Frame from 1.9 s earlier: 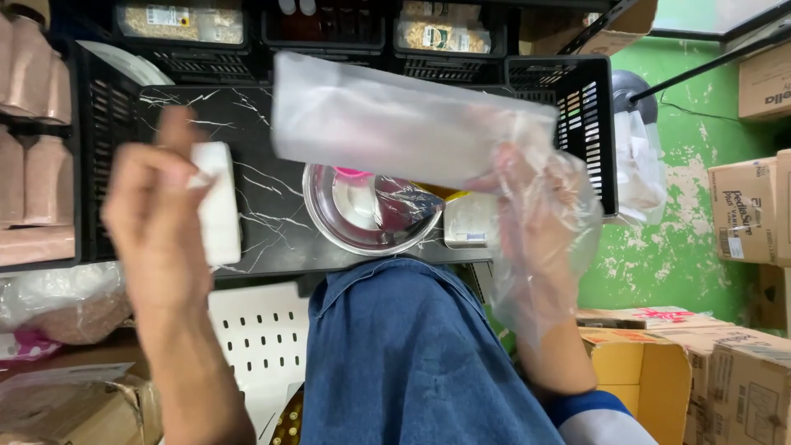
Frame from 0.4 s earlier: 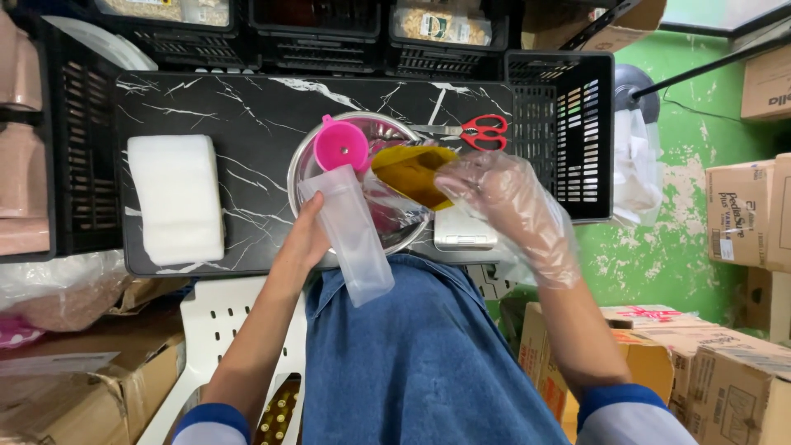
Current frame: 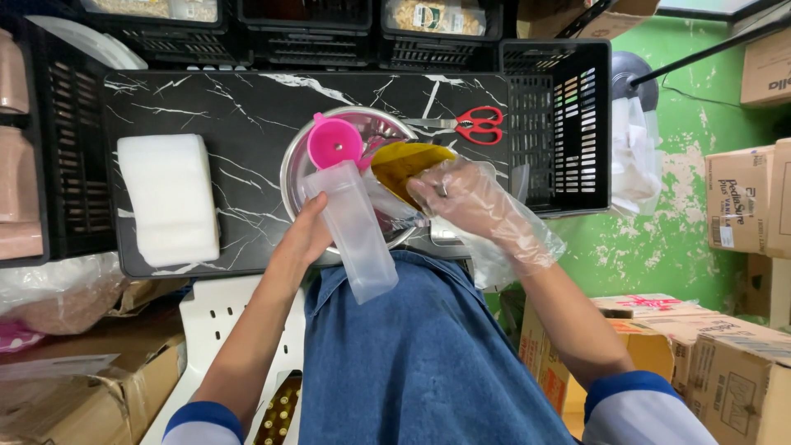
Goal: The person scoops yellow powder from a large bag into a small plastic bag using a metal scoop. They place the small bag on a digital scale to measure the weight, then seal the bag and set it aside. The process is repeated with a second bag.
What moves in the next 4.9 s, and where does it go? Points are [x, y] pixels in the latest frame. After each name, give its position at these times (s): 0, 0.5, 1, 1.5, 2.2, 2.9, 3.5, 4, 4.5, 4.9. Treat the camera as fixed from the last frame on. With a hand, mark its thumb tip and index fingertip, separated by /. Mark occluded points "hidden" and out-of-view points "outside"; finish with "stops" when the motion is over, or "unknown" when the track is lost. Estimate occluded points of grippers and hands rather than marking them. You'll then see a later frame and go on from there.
small translucent plastic bag: [352, 231] [355, 229] [324, 195] [342, 166] [389, 163] [361, 160] [351, 191] [362, 189] [355, 178] [375, 166]
metal spoon: [435, 185] [445, 175] [478, 169] [489, 166] [474, 161] [552, 159] [445, 172] [476, 179] [491, 175] [526, 174]
left hand: [331, 186]/[345, 169] [328, 190]/[349, 177] [330, 202]/[314, 137] [373, 216]/[338, 113] [419, 218]/[385, 108] [399, 198]/[342, 117] [385, 229]/[333, 152] [394, 226]/[354, 149] [393, 216]/[345, 130] [406, 211]/[362, 118]
right hand: [412, 182]/[429, 205] [431, 159]/[431, 162] [506, 142]/[482, 161] [535, 142]/[510, 161] [494, 155]/[488, 148] [607, 122]/[580, 146] [421, 168]/[422, 172] [506, 162]/[486, 178] [525, 161]/[505, 174] [571, 159]/[555, 171]

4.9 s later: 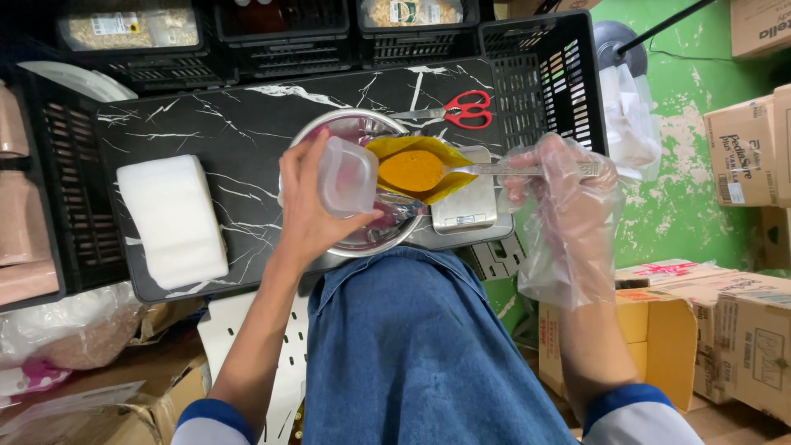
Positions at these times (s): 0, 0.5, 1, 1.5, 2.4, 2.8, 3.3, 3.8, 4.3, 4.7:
small translucent plastic bag: [346, 178] [347, 173] [325, 178] [325, 179] [328, 176] [330, 176] [354, 174] [336, 174] [350, 187] [319, 172]
metal spoon: [488, 169] [389, 190] [418, 182] [427, 184] [459, 170] [473, 170] [442, 170] [463, 176] [458, 180] hidden
left hand: [383, 219]/[326, 133] [385, 203]/[324, 128] [371, 213]/[294, 139] [364, 208]/[299, 144] [369, 206]/[303, 135] [372, 212]/[306, 136] [392, 218]/[330, 131] [373, 201]/[312, 139] [391, 204]/[313, 149] [349, 193]/[331, 140]
right hand: [529, 150]/[516, 163] [415, 206]/[378, 210] [430, 167]/[419, 182] [413, 173]/[420, 190] [489, 154]/[484, 170] [520, 154]/[508, 172] [475, 150]/[462, 176] [506, 212]/[513, 190] [498, 197]/[500, 164] [413, 166]/[431, 177]

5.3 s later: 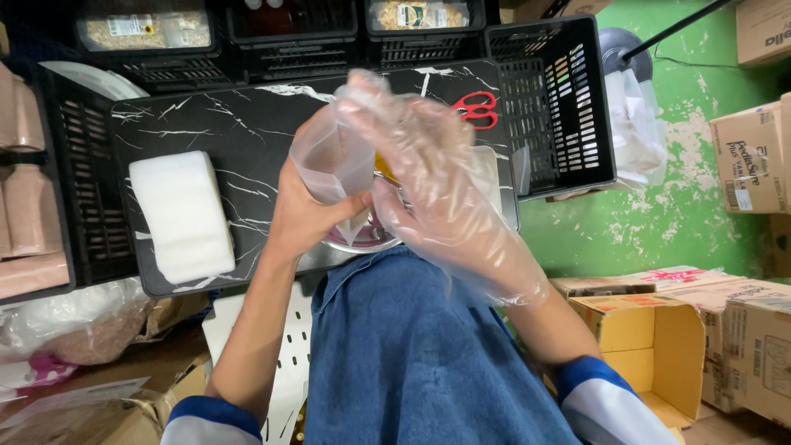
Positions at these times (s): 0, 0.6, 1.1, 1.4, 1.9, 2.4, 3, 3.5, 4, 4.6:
small translucent plastic bag: [336, 161] [312, 164] [323, 173] [319, 174] [328, 176] [335, 179] [342, 190] [370, 179] [344, 180] [337, 186]
metal spoon: hidden [448, 175] [427, 167] [425, 168] [420, 170] [447, 177] [475, 168] [427, 178] [491, 158] [413, 167]
left hand: [373, 190]/[338, 111] [352, 191]/[306, 119] [363, 205]/[306, 136] [360, 212]/[299, 136] [363, 209]/[311, 139] [367, 209]/[318, 139] [373, 222]/[327, 150] [396, 214]/[352, 136] [375, 207]/[322, 142] [367, 212]/[318, 148]
right hand: [382, 178]/[343, 109] [497, 147]/[497, 158] [400, 168]/[423, 172] [408, 175]/[404, 184] [414, 176]/[422, 180] [482, 163]/[465, 164] [538, 167]/[525, 159] [488, 173]/[463, 160] [543, 154]/[513, 159] [415, 173]/[411, 168]

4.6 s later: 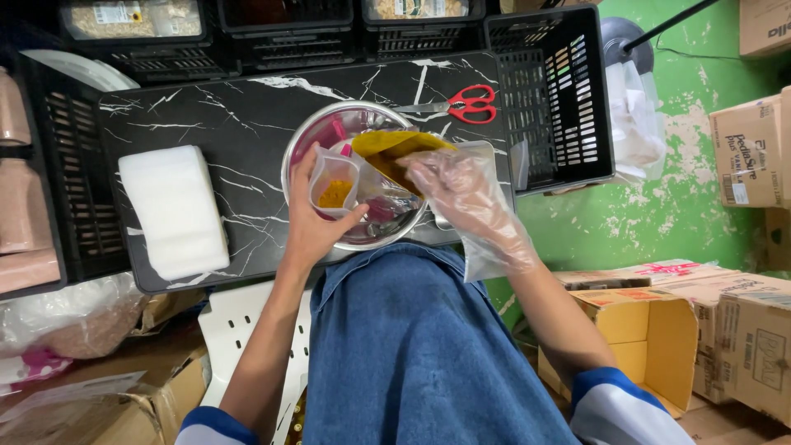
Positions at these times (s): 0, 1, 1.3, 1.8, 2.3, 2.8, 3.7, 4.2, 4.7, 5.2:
small translucent plastic bag: [335, 183] [329, 180] [333, 182] [358, 181] [360, 176] [358, 191] [298, 160] [342, 169] [366, 165] [305, 160]
metal spoon: [414, 166] [460, 170] [471, 166] [480, 165] [407, 192] [424, 175] [462, 165] [491, 157] [399, 188] [436, 157]
left hand: [367, 209]/[316, 143] [363, 208]/[309, 138] [364, 212]/[315, 141] [386, 213]/[342, 139] [390, 207]/[339, 135] [381, 230]/[351, 156] [337, 194]/[279, 114] [365, 203]/[326, 127] [400, 201]/[346, 123] [341, 181]/[292, 111]
right hand: [416, 171]/[412, 166] [511, 159]/[491, 163] [527, 151]/[505, 158] [559, 140]/[527, 159] [444, 213]/[422, 196] [426, 181]/[427, 180] [521, 150]/[498, 155] [585, 135]/[544, 147] [417, 206]/[378, 198] [463, 165]/[452, 178]

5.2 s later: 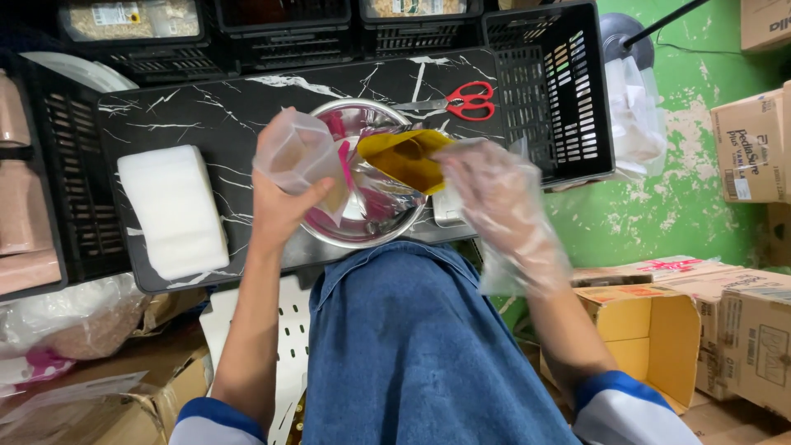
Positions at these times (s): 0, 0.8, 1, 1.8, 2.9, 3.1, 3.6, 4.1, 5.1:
small translucent plastic bag: [303, 161] [301, 163] [321, 163] [348, 167] [333, 167] [381, 192] [428, 191] [529, 175] [430, 164]
metal spoon: [433, 156] [459, 159] [467, 157] [494, 154] [460, 155] [368, 147] stops
left hand: [339, 181]/[289, 112] [340, 192]/[293, 117] [350, 197]/[307, 122] [372, 194]/[333, 122] [366, 200]/[330, 112] [410, 247]/[396, 122] [442, 236]/[439, 114] [542, 230]/[547, 105] [442, 220]/[402, 128]
right hand: [459, 164]/[449, 177] [527, 138]/[508, 149] [533, 137]/[511, 150] [598, 124]/[545, 142] [464, 160]/[472, 135] [485, 164]/[534, 109] [468, 179]/[548, 76] unknown

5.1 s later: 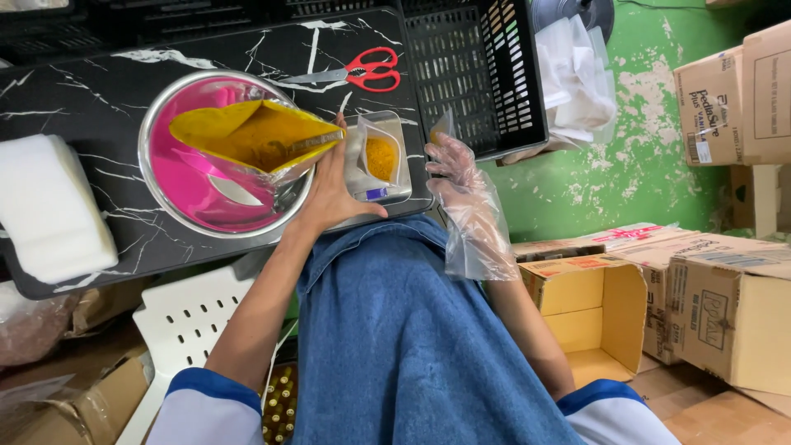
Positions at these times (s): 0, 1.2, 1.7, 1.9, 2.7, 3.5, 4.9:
small translucent plastic bag: [377, 157] [309, 231] [132, 209] [149, 179] [204, 157] [233, 146] [356, 152]
metal spoon: [309, 143] [309, 143] [268, 119] [294, 126] [357, 135] [199, 178] [506, 136]
left hand: [392, 215]/[344, 119] [354, 256]/[277, 174] [189, 206]/[60, 166] [206, 186]/[100, 141] [250, 176]/[169, 119] [280, 168]/[184, 107] [371, 199]/[327, 108]
right hand: [433, 182]/[439, 136] [314, 106]/[314, 107] [270, 134]/[281, 127] [285, 135]/[295, 137] [382, 125]/[366, 126] [279, 170]/[267, 161] [565, 148]/[534, 137]

